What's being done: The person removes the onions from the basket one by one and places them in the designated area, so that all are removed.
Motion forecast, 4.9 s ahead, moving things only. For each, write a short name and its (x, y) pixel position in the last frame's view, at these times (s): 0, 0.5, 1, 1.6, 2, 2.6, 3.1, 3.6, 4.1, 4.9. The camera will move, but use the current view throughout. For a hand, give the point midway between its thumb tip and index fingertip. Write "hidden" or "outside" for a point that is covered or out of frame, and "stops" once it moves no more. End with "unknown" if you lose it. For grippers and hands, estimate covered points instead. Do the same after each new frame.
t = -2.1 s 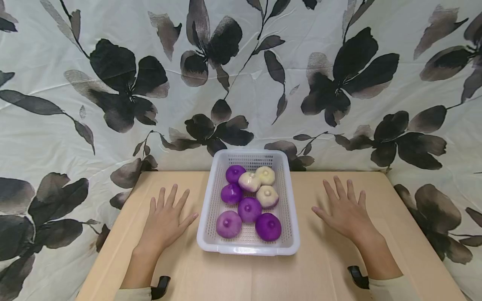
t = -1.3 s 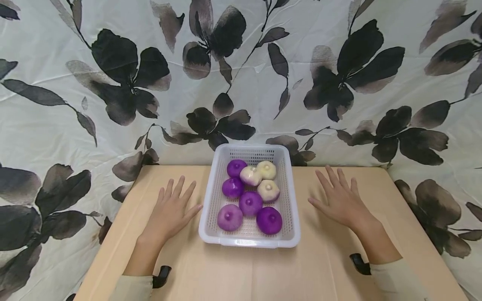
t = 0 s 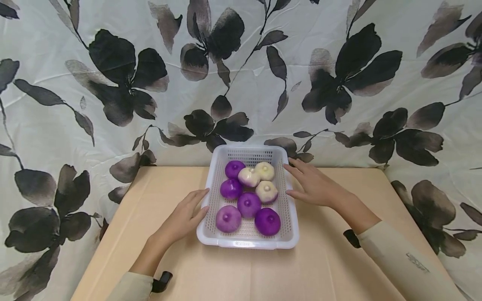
white onion with purple streaks: (249, 177) (249, 177) (249, 177) (249, 177) (249, 177) (248, 175) (247, 175) (247, 170) (257, 162) (295, 156)
right hand: (285, 178) (267, 175) (258, 169) (248, 167) (247, 172) (246, 174) (245, 176) (245, 171) (253, 163) (292, 155)

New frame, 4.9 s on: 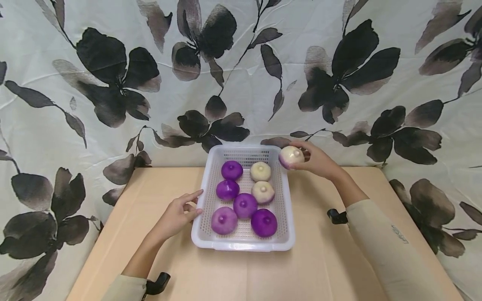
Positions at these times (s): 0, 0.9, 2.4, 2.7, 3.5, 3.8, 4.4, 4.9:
white onion with purple streaks: (291, 157) (301, 174) (298, 173) stops
right hand: (289, 156) (302, 171) (299, 170) (301, 170) (296, 161) (282, 162) (248, 177) (237, 195)

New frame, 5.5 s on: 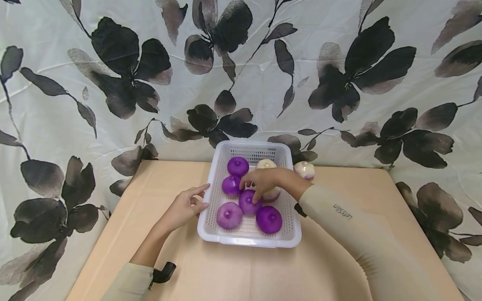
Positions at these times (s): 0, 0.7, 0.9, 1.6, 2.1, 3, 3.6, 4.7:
medium purple onion: (250, 201) (250, 201) (249, 202) (250, 198) (255, 187) (285, 173) (318, 164) (332, 171)
right hand: (246, 197) (246, 203) (246, 204) (245, 199) (252, 189) (284, 172) (320, 161) (335, 166)

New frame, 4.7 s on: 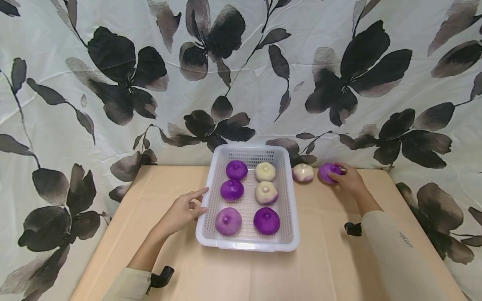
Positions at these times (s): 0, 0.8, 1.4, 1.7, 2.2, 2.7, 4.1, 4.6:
right hand: (333, 168) (333, 167) (335, 167) (337, 164) (322, 163) (279, 166) (225, 213) (224, 219)

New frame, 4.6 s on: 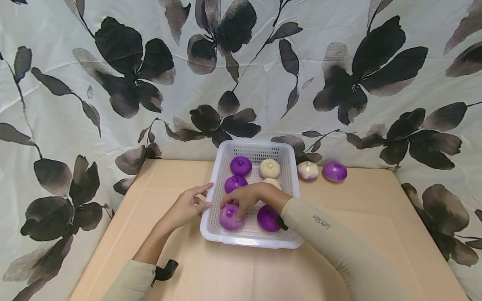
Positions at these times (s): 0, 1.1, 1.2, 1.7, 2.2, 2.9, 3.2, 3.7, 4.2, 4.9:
light purple onion: (232, 217) (242, 205) (245, 201) (268, 182) (313, 162) (362, 159) (370, 167) (369, 175) stops
right hand: (227, 216) (237, 204) (240, 201) (266, 179) (312, 159) (364, 155) (376, 163) (377, 172) stops

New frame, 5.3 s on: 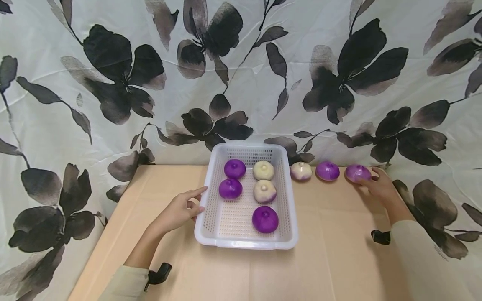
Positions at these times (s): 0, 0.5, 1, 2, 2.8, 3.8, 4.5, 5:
large dark purple onion: (265, 219) (265, 219) (265, 219) (265, 219) (265, 219) (263, 222) (261, 225) (262, 209)
right hand: (368, 172) (371, 165) (339, 159) (261, 184) (253, 216) (256, 225) (252, 229) (254, 213)

